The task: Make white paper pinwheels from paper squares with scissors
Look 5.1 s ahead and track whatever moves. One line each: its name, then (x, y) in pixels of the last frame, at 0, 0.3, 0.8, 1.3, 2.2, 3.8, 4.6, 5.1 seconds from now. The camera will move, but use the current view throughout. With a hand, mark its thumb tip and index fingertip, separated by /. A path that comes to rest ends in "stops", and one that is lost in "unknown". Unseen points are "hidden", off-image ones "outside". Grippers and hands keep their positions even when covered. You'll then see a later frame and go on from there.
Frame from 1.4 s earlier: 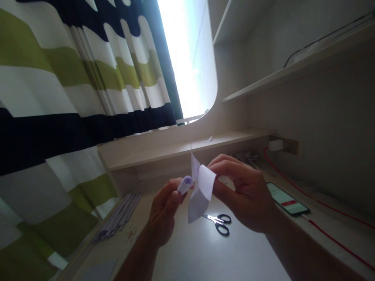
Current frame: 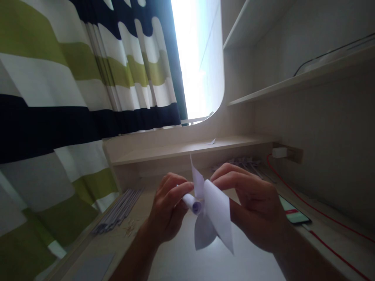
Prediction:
white paper pinwheel: (209, 208) (208, 204) (206, 200) (213, 204) (207, 216) (198, 193) (198, 191) (198, 190)
rolled white paper stick: (192, 204) (192, 201) (192, 196) (196, 197) (188, 213) (191, 194) (188, 182) (189, 183)
left hand: (188, 204)/(198, 188) (190, 203)/(198, 187) (191, 197)/(197, 186) (189, 201)/(200, 195) (183, 216)/(192, 215) (188, 192)/(191, 207) (184, 193)/(195, 192) (188, 193)/(194, 184)
right hand: (212, 202)/(206, 198) (209, 202)/(205, 199) (208, 197)/(205, 195) (217, 198)/(211, 198) (205, 212)/(203, 210) (203, 193)/(202, 198) (204, 189)/(204, 194) (205, 186)/(204, 192)

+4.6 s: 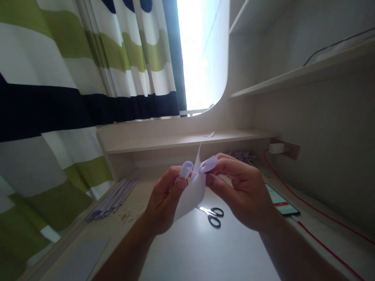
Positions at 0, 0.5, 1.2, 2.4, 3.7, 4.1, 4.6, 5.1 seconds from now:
white paper pinwheel: (196, 180) (196, 178) (194, 180) (196, 175) (179, 169) (179, 171) (207, 166) (222, 154)
rolled white paper stick: (185, 171) (187, 172) (185, 176) (191, 172) (204, 201) (198, 215) (220, 201) (227, 172)
left hand: (181, 181)/(193, 181) (185, 182)/(192, 173) (186, 179)/(188, 167) (184, 185)/(193, 171) (185, 182)/(184, 183) (182, 183)/(183, 184) (191, 205)/(193, 201) (186, 207)/(189, 203)
right hand: (203, 178)/(202, 183) (203, 174)/(203, 180) (201, 179)/(199, 184) (204, 174)/(203, 180) (206, 164)/(207, 169) (197, 221)/(204, 233) (217, 202)/(220, 212) (224, 173)/(227, 172)

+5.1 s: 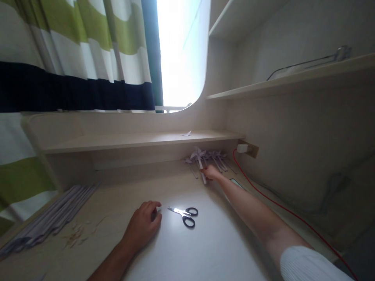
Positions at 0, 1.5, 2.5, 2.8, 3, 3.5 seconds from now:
right hand: (199, 172)/(202, 171) (179, 213)/(182, 216) (174, 230)/(174, 233) stops

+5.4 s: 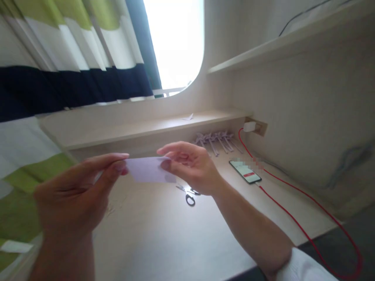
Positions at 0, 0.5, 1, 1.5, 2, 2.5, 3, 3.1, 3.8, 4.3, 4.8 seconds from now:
white paper square: (149, 169) (164, 147) (167, 149) (158, 163) (164, 164) (165, 161) (166, 165) (166, 165) (168, 170) (169, 173) (168, 174)
left hand: (125, 161)/(116, 152) (138, 150)/(141, 149) (141, 164)/(141, 155) (140, 150)/(146, 151) (154, 159)/(158, 156) (147, 153)/(157, 155) (151, 158)/(154, 158) (149, 157)/(154, 159) (150, 166)/(155, 170) (152, 162)/(154, 166) (152, 163)/(153, 169)
right hand: (159, 166)/(157, 153) (179, 149)/(177, 141) (180, 158)/(176, 141) (165, 171)/(161, 168) (167, 159)/(168, 159) (168, 156)/(172, 153) (169, 156)/(173, 155) (169, 155)/(172, 156) (171, 156)/(175, 153) (170, 159)/(174, 156) (168, 159)/(174, 158)

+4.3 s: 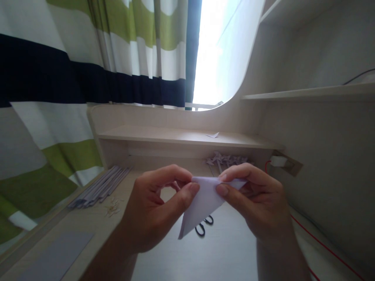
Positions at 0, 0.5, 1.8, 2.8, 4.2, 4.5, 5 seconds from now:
white paper square: (204, 199) (204, 200) (207, 190) (210, 198) (188, 159) (176, 152) (200, 167)
left hand: (195, 184)/(198, 190) (196, 185)/(198, 193) (191, 181)/(195, 183) (198, 192)/(197, 200) (175, 161)/(178, 170) (165, 155)/(166, 159) (189, 170)/(188, 176)
right hand: (215, 186)/(221, 184) (215, 186)/(221, 186) (223, 174)/(224, 178) (225, 171)/(223, 179) (200, 188)/(199, 194) (202, 187)/(202, 192) (202, 184)/(202, 189)

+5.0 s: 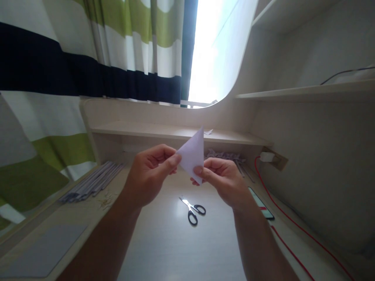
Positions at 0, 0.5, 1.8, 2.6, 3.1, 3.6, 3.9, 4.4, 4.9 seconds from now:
white paper square: (193, 155) (186, 151) (194, 158) (198, 163) (196, 167) (196, 171) (195, 173) (192, 182) (184, 227)
left hand: (183, 157)/(181, 163) (172, 150)/(173, 155) (183, 161)/(183, 165) (187, 165)/(186, 171) (185, 164)/(184, 170) (185, 167)/(182, 175) (185, 171)/(181, 179) (183, 178)/(178, 184) (181, 221)/(174, 228)
right hand: (194, 170)/(195, 176) (195, 170)/(195, 173) (198, 165)/(195, 170) (200, 162)/(195, 167) (211, 154)/(204, 157) (209, 155)/(202, 155) (216, 150)/(209, 152) (209, 166)/(201, 165) (195, 204)/(195, 210)

